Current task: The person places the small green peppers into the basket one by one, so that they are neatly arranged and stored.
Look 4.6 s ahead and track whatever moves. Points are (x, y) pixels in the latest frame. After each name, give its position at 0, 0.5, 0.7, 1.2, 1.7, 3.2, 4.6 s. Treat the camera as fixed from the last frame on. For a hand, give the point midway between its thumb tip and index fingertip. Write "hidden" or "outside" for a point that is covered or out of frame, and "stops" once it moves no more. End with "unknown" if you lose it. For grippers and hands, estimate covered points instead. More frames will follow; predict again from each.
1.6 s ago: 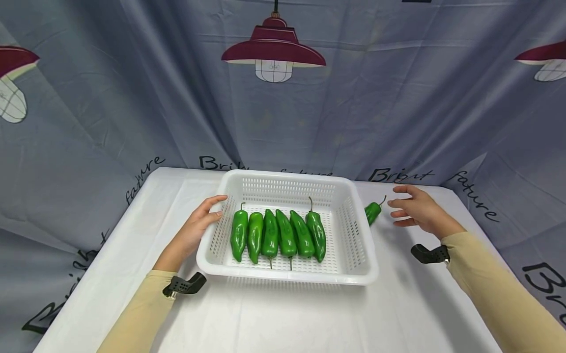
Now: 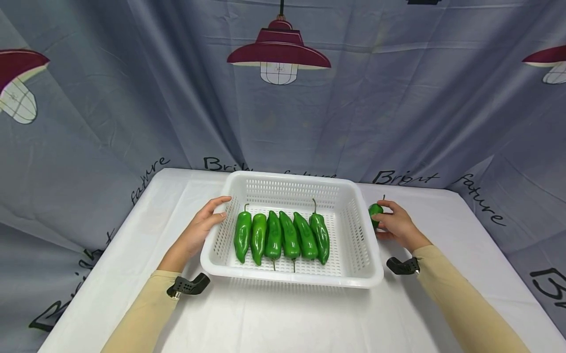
small green pepper: (375, 219) (373, 219) (374, 221) (375, 225) (377, 232) (387, 221) (335, 225)
right hand: (382, 208) (376, 207) (373, 208) (369, 213) (372, 220) (390, 203) (334, 209)

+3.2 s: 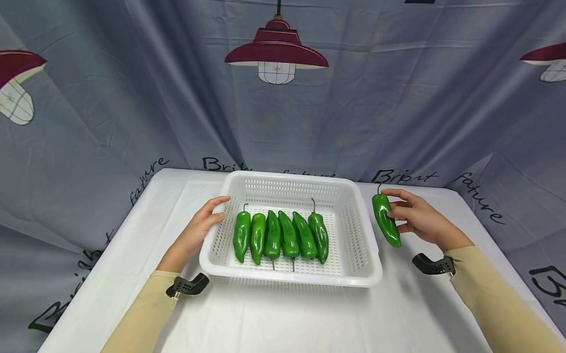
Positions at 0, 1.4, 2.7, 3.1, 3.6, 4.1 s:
small green pepper: (386, 220) (334, 224) (335, 232) (334, 239) stops
right hand: (388, 202) (333, 209) (333, 214) (329, 218) (331, 207) (363, 195)

